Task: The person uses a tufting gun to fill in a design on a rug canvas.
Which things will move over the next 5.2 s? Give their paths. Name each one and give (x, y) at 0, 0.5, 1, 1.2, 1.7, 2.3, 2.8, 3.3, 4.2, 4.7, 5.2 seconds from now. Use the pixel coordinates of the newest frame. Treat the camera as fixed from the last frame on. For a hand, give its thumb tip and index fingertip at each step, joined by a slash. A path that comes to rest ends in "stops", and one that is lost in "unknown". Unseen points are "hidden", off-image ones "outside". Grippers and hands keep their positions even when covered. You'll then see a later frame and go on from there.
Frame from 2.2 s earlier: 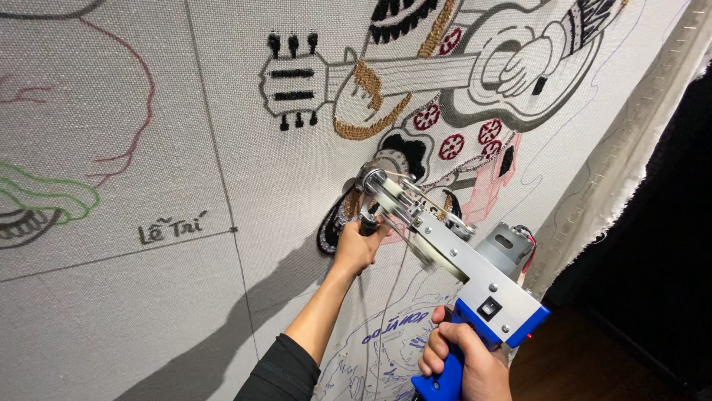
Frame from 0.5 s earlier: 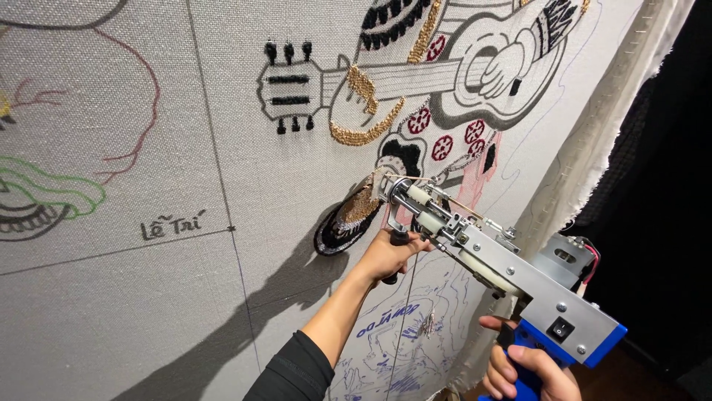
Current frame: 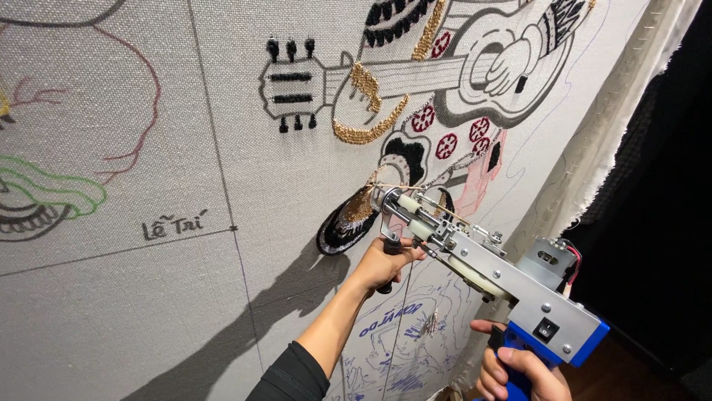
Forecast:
silver and blue tufting gun: (492, 272) (487, 269) (454, 252) (448, 249) (452, 241) (484, 255) (510, 273) (501, 272) (474, 251) (456, 237) (463, 230)
left hand: (419, 251)/(414, 247) (417, 251)/(412, 249) (390, 228)/(393, 234) (388, 227)/(383, 220) (394, 215)/(382, 230) (414, 229)/(407, 234) (427, 241)/(425, 243) (424, 247)/(416, 245) (410, 235)/(405, 235) (395, 220)/(391, 225) (402, 208)/(395, 214)
right hand: (506, 353)/(478, 327) (502, 351)/(473, 324) (453, 324)/(435, 304) (445, 318)/(432, 306) (450, 308)/(439, 301) (493, 329)/(464, 301) (525, 352)/(493, 322) (520, 344)/(487, 316) (482, 323)/(465, 303) (460, 299)/(446, 293) (468, 291)/(455, 285)

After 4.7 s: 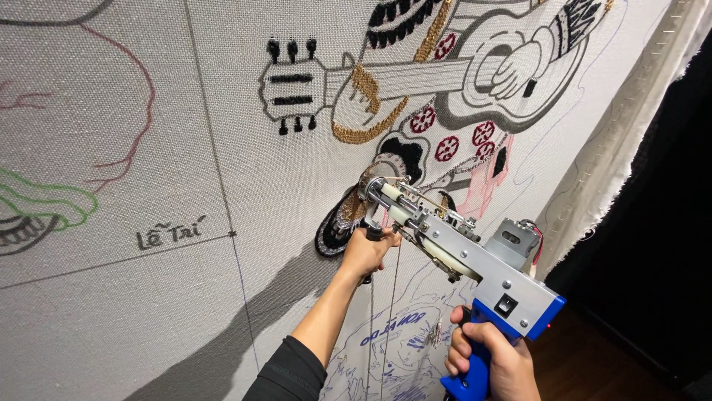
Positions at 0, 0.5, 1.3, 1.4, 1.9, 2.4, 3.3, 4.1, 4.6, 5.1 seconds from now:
silver and blue tufting gun: (465, 255) (472, 248) (554, 294) (551, 293) (539, 292) (534, 297) (522, 298) (514, 300) (517, 299) (505, 291)
left hand: (400, 234)/(395, 238) (407, 222)/(399, 228) (463, 254)/(460, 251) (458, 261)/(435, 244) (376, 191)/(369, 186) (374, 196)/(367, 192) (378, 201)/(374, 192) (378, 209)/(372, 204) (373, 201)/(368, 197) (418, 257)/(409, 246)
right hand: (470, 325)/(454, 316) (478, 317)/(464, 309) (574, 364)/(522, 333) (582, 362)/(525, 336) (558, 377)/(527, 344) (559, 373)/(521, 342) (550, 366)/(508, 337) (554, 365)/(505, 342) (555, 372)/(510, 344) (530, 374)/(502, 345)

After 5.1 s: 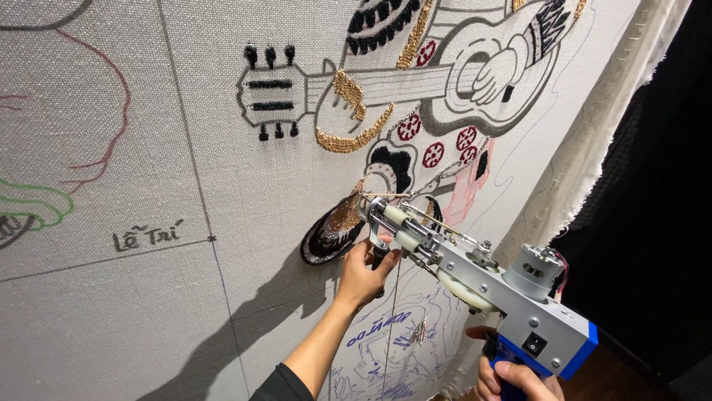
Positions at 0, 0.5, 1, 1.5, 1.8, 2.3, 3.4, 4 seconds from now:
silver and blue tufting gun: (481, 283) (481, 281) (481, 277) (459, 267) (441, 259) (440, 251) (499, 285) (509, 284)
left hand: (398, 253)/(390, 243) (411, 260)/(405, 257) (410, 260)/(404, 264) (399, 246)/(391, 244) (386, 239)/(377, 241) (386, 228)/(382, 226) (418, 255)/(409, 236) (431, 259)/(426, 234)
right hand: (503, 360)/(479, 335) (502, 363)/(477, 333) (502, 360)/(478, 330) (469, 342)/(453, 316) (441, 321)/(430, 311) (439, 312)/(434, 309) (513, 365)/(492, 336) (523, 364)/(499, 338)

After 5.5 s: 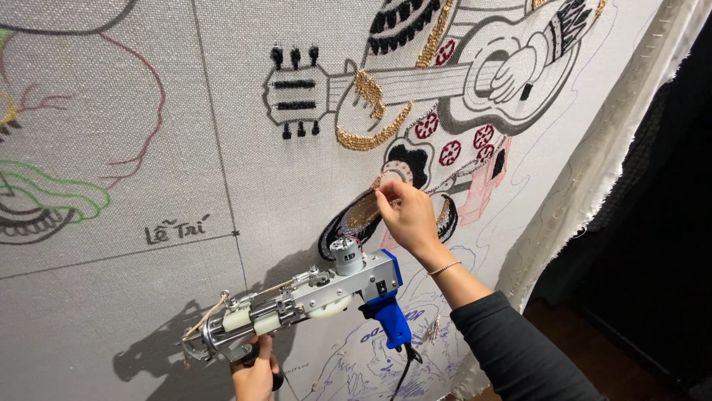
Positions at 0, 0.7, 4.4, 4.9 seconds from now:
silver and blue tufting gun: (311, 301) (320, 316) hidden hidden
left hand: (268, 334)/(268, 332) (273, 342)/(273, 346) unknown
right hand: (378, 195)/(381, 194) (385, 202)/(391, 204) (375, 195)/(379, 197) (375, 196)/(380, 195)

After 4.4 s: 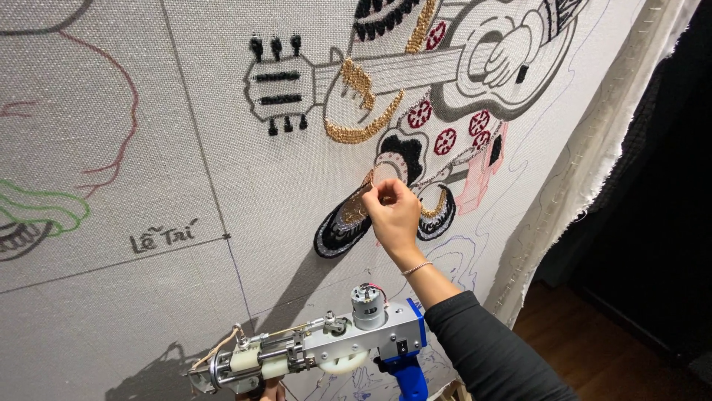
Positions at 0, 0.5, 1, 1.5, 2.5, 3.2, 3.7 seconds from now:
silver and blue tufting gun: hidden hidden hidden (487, 284) (506, 254) (502, 247) (472, 238)
right hand: (370, 190)/(375, 191) (370, 191)/(376, 189) (442, 261)/(408, 275) (532, 340)/(499, 341) (538, 311)/(517, 316) (533, 302)/(513, 307) (487, 291)/(479, 294)

